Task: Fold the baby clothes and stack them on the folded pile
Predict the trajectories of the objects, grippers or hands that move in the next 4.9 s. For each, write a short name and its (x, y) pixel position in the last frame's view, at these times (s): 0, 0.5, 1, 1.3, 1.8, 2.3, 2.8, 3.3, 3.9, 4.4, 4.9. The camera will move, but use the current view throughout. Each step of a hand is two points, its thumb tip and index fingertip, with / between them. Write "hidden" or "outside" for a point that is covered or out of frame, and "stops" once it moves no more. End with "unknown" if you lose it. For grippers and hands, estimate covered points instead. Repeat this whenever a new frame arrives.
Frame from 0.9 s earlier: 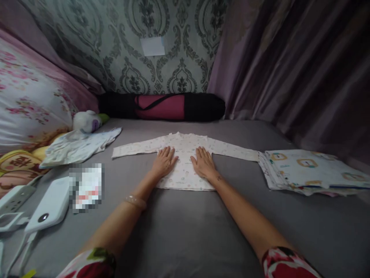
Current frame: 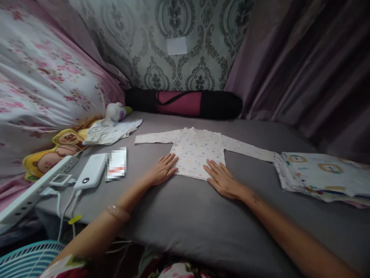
pale pink patterned long-sleeved baby shirt: (198, 153) (198, 153) (201, 156) (200, 156) (198, 154) (198, 156) (198, 156) (198, 157) (200, 161) (201, 160) (204, 152)
left hand: (177, 171)/(179, 160) (163, 158)/(162, 160) (168, 163)/(168, 164) (167, 165)/(167, 167) (163, 167)/(164, 161) (184, 162)/(184, 152) (184, 163)/(181, 152) (186, 136)/(186, 140) (192, 130)/(190, 130) (196, 136)/(193, 131) (143, 153)/(143, 149)
right hand: (209, 182)/(204, 169) (271, 125)/(243, 122) (172, 161)/(175, 151) (168, 164)/(171, 153) (242, 121)/(244, 114) (206, 163)/(210, 153) (206, 165)/(206, 155) (212, 142)/(211, 148) (209, 131)/(209, 131) (202, 137)/(206, 132) (174, 146)/(177, 139)

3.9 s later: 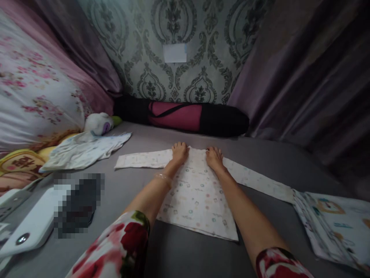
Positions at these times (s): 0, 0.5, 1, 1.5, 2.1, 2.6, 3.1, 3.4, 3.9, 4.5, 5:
pale pink patterned long-sleeved baby shirt: (197, 189) (198, 188) (201, 183) (196, 184) (196, 184) (198, 180) (200, 179) (199, 181) (201, 179) (193, 184) (199, 184)
left hand: (188, 147)/(185, 147) (192, 156)/(189, 149) (118, 187)/(119, 179) (87, 216)/(78, 208) outside/(19, 162) (127, 154)/(121, 153) (123, 153)/(118, 150) (118, 155)/(119, 150) (160, 159)/(158, 151) unknown
right hand: (208, 151)/(208, 149) (200, 159)/(204, 151) (164, 172)/(169, 161) (165, 169)/(172, 157) (185, 147)/(189, 141) (173, 155)/(171, 150) (162, 158)/(166, 150) (163, 158)/(166, 150) (164, 158)/(166, 150) (174, 152)/(176, 145) (221, 167)/(225, 160)

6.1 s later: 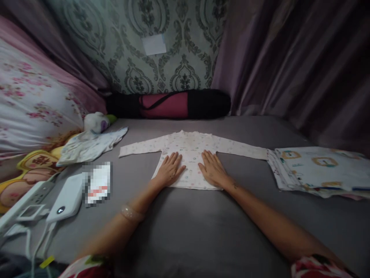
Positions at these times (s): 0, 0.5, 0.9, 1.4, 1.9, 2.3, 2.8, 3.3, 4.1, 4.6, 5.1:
left hand: (184, 167)/(181, 156) (173, 173)/(172, 161) (176, 173)/(175, 161) (180, 182)/(179, 168) (192, 156)/(193, 153) (212, 146)/(212, 138) (217, 151)/(214, 136) unknown
right hand: (198, 165)/(202, 154) (202, 172)/(202, 160) (201, 174)/(199, 162) (201, 190)/(195, 176) (256, 146)/(253, 147) (257, 142)/(259, 144) unknown

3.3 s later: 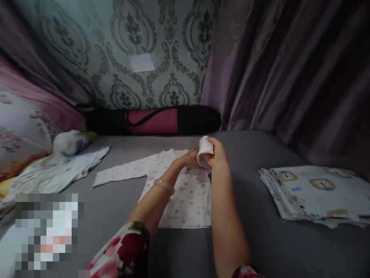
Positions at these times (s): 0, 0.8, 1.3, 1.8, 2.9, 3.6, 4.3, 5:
right hand: (206, 139)/(208, 139) (209, 144)/(205, 145) (204, 170)/(205, 161) (207, 158)/(207, 161) (213, 152)/(211, 152) (190, 156)/(199, 150) (185, 161)/(188, 153) (157, 168)/(161, 158)

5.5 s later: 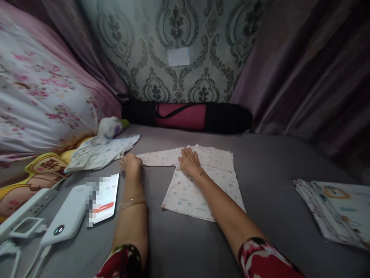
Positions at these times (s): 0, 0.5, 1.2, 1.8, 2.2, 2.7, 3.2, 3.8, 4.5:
left hand: (139, 159)/(131, 157) (146, 134)/(145, 138) (184, 139)/(186, 141) (182, 153)/(181, 152) (182, 151)/(180, 148) (198, 157)/(190, 150) (197, 159)/(190, 150) (194, 157)/(192, 150) (197, 156)/(195, 147)
right hand: (180, 157)/(182, 149) (178, 159)/(181, 150) (223, 148)/(212, 152) (221, 156)/(223, 150) (226, 157)/(222, 151) (207, 161)/(209, 153) (211, 161)/(215, 153) (218, 159)/(224, 152) (214, 155)/(214, 148)

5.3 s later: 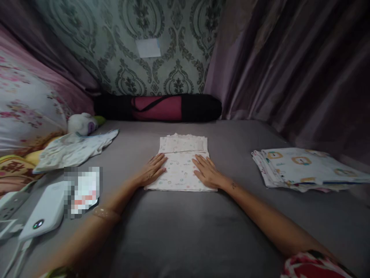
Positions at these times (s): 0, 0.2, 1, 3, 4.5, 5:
pale pink patterned long-sleeved baby shirt: (182, 162) (182, 163) (182, 164) (185, 179) (186, 159) (186, 158)
left hand: (165, 169)/(167, 158) (156, 181)/(162, 168) (152, 186)/(153, 188) (142, 204)/(146, 198) (160, 150)/(157, 151) (169, 155)/(169, 152)
right hand: (195, 172)/(193, 160) (203, 188)/(196, 176) (220, 191)/(212, 193) (235, 201)/(222, 203) (213, 148)/(213, 151) (206, 154)/(202, 152)

